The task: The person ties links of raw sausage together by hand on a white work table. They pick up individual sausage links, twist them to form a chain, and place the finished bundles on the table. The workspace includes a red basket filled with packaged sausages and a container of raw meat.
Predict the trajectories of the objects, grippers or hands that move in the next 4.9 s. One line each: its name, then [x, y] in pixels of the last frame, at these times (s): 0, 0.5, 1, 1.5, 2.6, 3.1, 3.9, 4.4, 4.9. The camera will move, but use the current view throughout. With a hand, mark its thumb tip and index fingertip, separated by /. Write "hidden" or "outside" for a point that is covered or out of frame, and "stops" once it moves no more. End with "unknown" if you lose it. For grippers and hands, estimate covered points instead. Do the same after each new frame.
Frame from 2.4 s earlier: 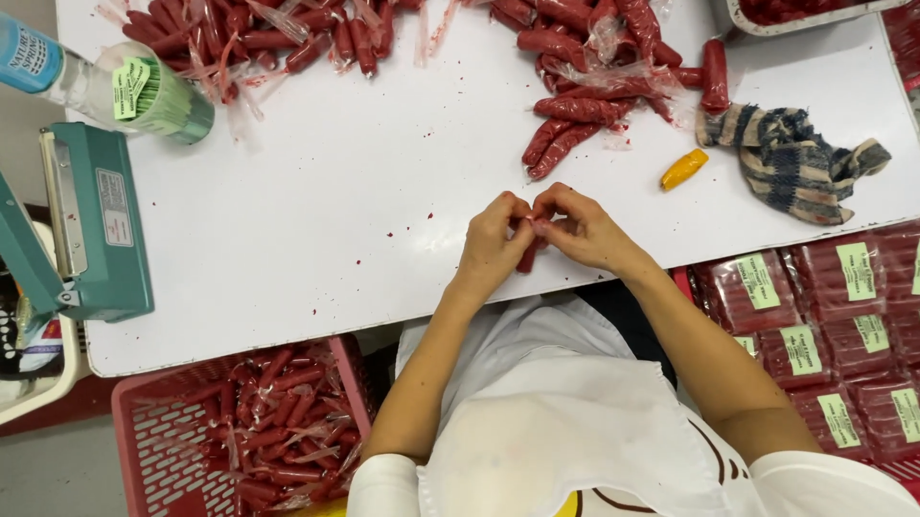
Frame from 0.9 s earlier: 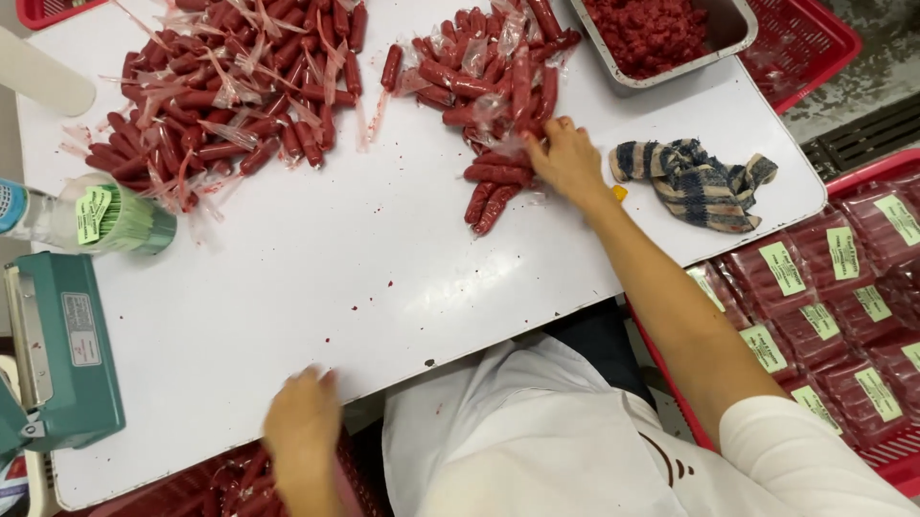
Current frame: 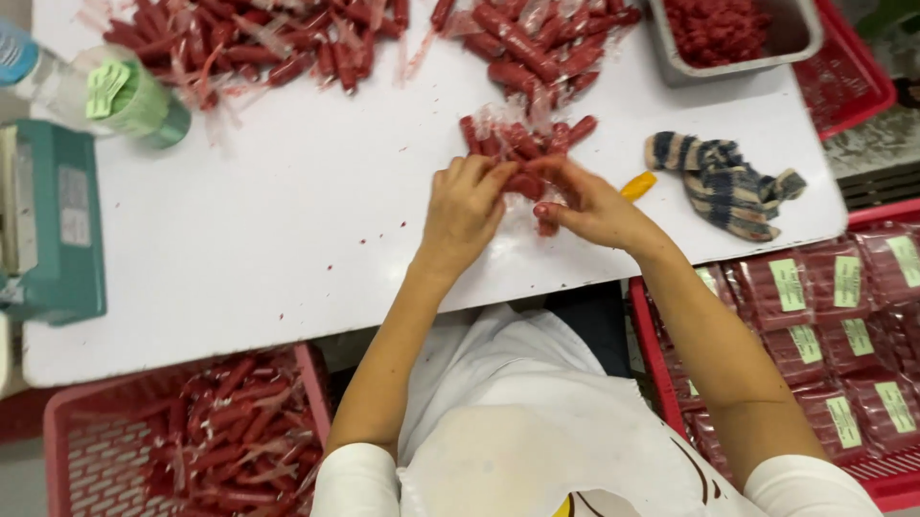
red sausage in plastic casing: [529, 187] [511, 231] [530, 286] [457, 245] [461, 262] [511, 244] hidden hidden hidden
red sausage in plastic casing: hidden hidden hidden hidden hidden hidden hidden [543, 251] [469, 231]
bunch of red sausages: [520, 146] [502, 155] stops
left hand: [500, 196]/[514, 163] [520, 229]/[522, 230] [545, 252]/[532, 266] [464, 252]/[461, 242] [456, 241]/[457, 243] [535, 235]/[526, 232] [333, 260]/[316, 237] [560, 194]/[565, 217] [444, 248]/[438, 237]
right hand: [538, 211]/[531, 171] [534, 225]/[530, 219] [520, 187]/[531, 202] [476, 240]/[484, 254] [473, 231]/[460, 227] [529, 214]/[523, 217] [497, 125]/[504, 122] [547, 167]/[558, 165] [452, 251]/[460, 252]

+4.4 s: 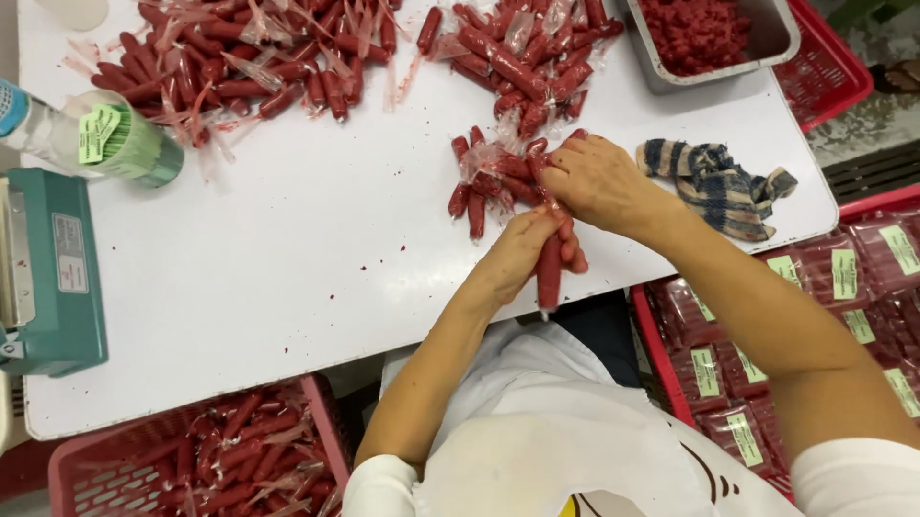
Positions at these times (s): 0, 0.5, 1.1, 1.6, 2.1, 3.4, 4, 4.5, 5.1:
red sausage in plastic casing: [549, 267] [473, 251] [498, 277] [459, 287] [503, 274] hidden hidden hidden hidden
red sausage in plastic casing: [547, 181] [547, 181] [547, 181] [547, 181] [547, 181] [553, 269] [514, 195] [573, 206] [479, 258]
left hand: [564, 211]/[569, 233] [450, 270]/[443, 260] [499, 253]/[495, 246] [451, 255]/[445, 260] [523, 262]/[520, 260] [594, 222]/[596, 247] [523, 182]/[525, 193] [605, 153]/[595, 173] [480, 263]/[484, 265]
right hand: [547, 183]/[557, 180] [457, 272]/[464, 272] [517, 247]/[507, 256] [463, 264]/[456, 258] [518, 244]/[513, 244] [616, 184]/[600, 184] [528, 195]/[535, 186] [646, 93]/[665, 94] [513, 236]/[502, 230]

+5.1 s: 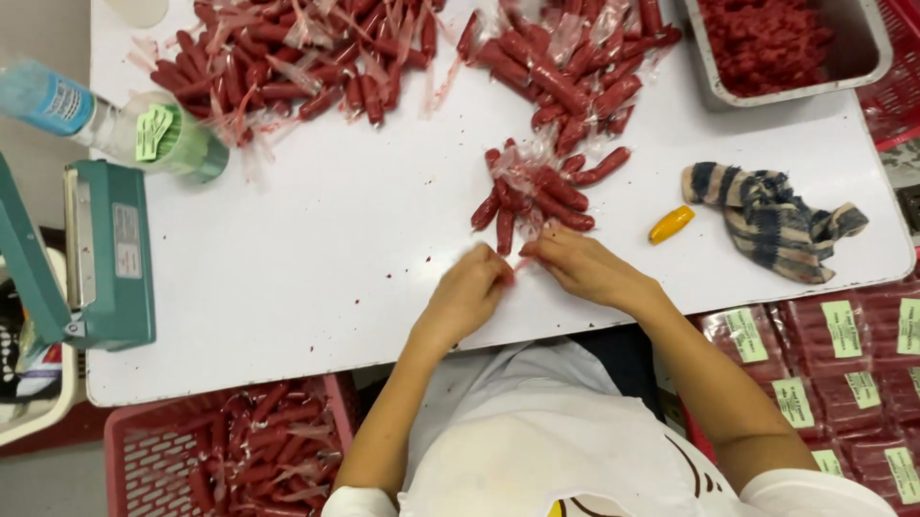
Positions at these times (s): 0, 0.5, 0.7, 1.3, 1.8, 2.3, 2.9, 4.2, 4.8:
red sausage in plastic casing: [502, 277] [516, 267] [532, 263] [482, 303] [532, 286] [472, 309] hidden hidden hidden
red sausage in plastic casing: [562, 191] [562, 191] [562, 191] [562, 191] [562, 191] [562, 191] [535, 249] [503, 308] [477, 307]
left hand: [502, 284]/[506, 286] [515, 271]/[516, 259] [529, 260]/[525, 258] [481, 273]/[478, 276] [552, 280]/[548, 275] [486, 302]/[485, 305] [511, 250]/[520, 248] [499, 284]/[495, 272] [464, 281]/[463, 283]
right hand: [538, 260]/[527, 253] [541, 265]/[535, 276] [543, 261]/[536, 266] [495, 267]/[487, 258] [553, 252]/[546, 255] [564, 153]/[564, 153] [524, 215]/[513, 212] [510, 277]/[503, 287] [482, 280]/[470, 273]

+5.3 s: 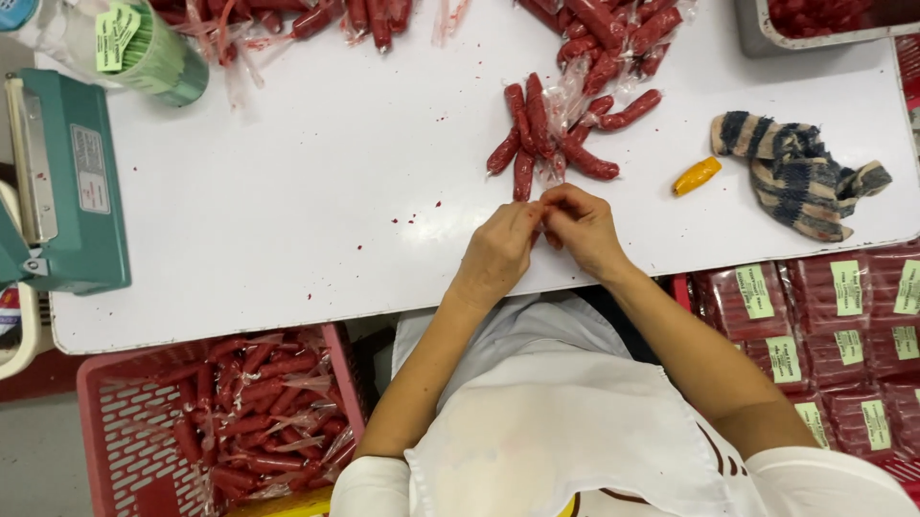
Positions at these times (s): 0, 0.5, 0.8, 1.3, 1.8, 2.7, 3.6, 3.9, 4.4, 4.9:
red sausage in plastic casing: [538, 227] [518, 246] [502, 253] [576, 233] hidden hidden hidden hidden hidden hidden
red sausage in plastic casing: [589, 162] [589, 162] [589, 162] [589, 162] [585, 167] [516, 254] [650, 160] [549, 178] [515, 224] [534, 230]
left hand: [528, 213]/[540, 212] [514, 210]/[520, 206] [485, 216]/[491, 218] [586, 224]/[589, 225] [371, 288]/[358, 285] [520, 211]/[540, 220] [689, 115]/[679, 137] [569, 142]/[580, 153] [487, 223]/[484, 215] [535, 212]/[531, 202]
right hand: [545, 211]/[541, 208] [531, 214]/[522, 209] [497, 218]/[493, 209] [615, 178]/[613, 183] [565, 132]/[550, 125] [542, 160]/[520, 148] [735, 77]/[762, 71] [814, 10]/outside [508, 227]/[497, 223] [546, 205]/[541, 208]

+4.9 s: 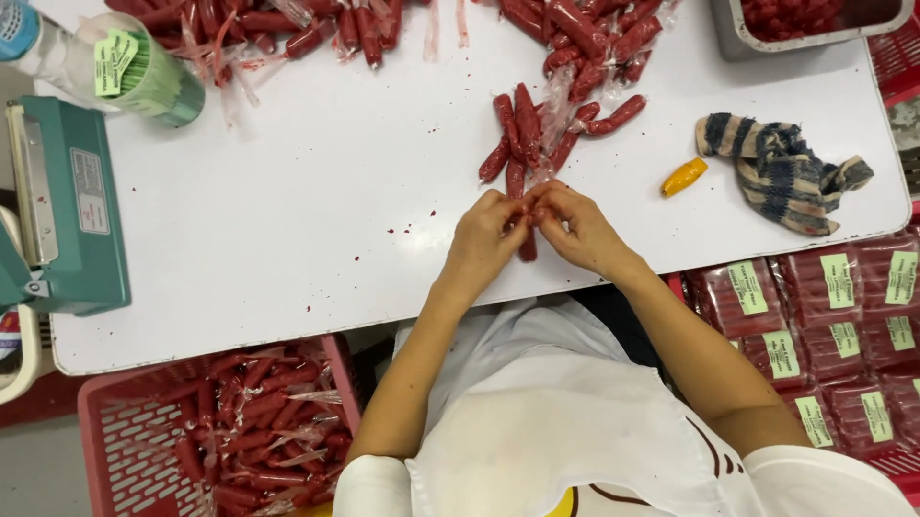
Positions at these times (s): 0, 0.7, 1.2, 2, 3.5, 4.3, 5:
red sausage in plastic casing: [528, 237] [500, 250] [564, 253] hidden hidden hidden hidden
red sausage in plastic casing: [528, 121] [528, 121] [528, 121] [548, 220] [598, 184] [506, 233] [509, 261]
left hand: [528, 219]/[524, 209] [493, 228]/[495, 235] [572, 242]/[574, 243] [560, 221]/[559, 218] [626, 132]/[635, 156] [510, 243]/[507, 231] [500, 236]/[501, 234]
right hand: [539, 212]/[533, 215] [510, 227]/[499, 221] [588, 196]/[582, 201] [571, 205]/[568, 202] [813, 7]/outside [523, 247]/[528, 248] [519, 235]/[507, 229]

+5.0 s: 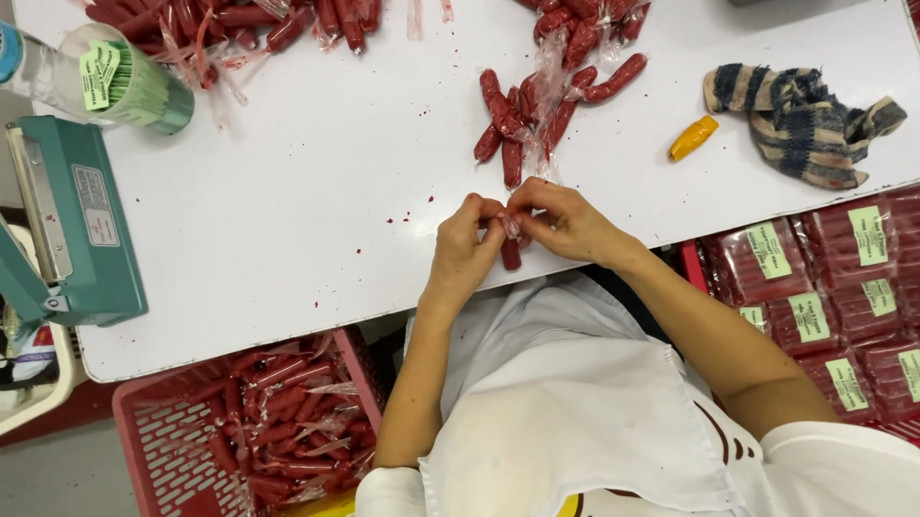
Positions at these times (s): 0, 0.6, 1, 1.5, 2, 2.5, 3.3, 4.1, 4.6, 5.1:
red sausage in plastic casing: [509, 244] [507, 215] [549, 220] [493, 262] hidden hidden hidden hidden hidden hidden
red sausage in plastic casing: [499, 103] [499, 103] [499, 103] [499, 103] [499, 133] [568, 238] [603, 127] [528, 203] [513, 221] [518, 245]
left hand: [498, 219]/[497, 217] [498, 197]/[501, 199] [577, 204]/[569, 202] [490, 217]/[508, 222] [390, 270]/[373, 244] [601, 184]/[601, 215] [619, 108]/[616, 137] [527, 209]/[531, 207] [515, 221]/[511, 214] [513, 217]/[511, 216]
right hand: [516, 216]/[504, 211] [518, 198]/[504, 191] [564, 178]/[559, 185] [497, 178]/[496, 179] [516, 181]/[519, 172] [628, 127]/[595, 128] [618, 120]/[636, 119] [557, 193]/[545, 188] [534, 224]/[536, 226] [523, 225]/[517, 212]

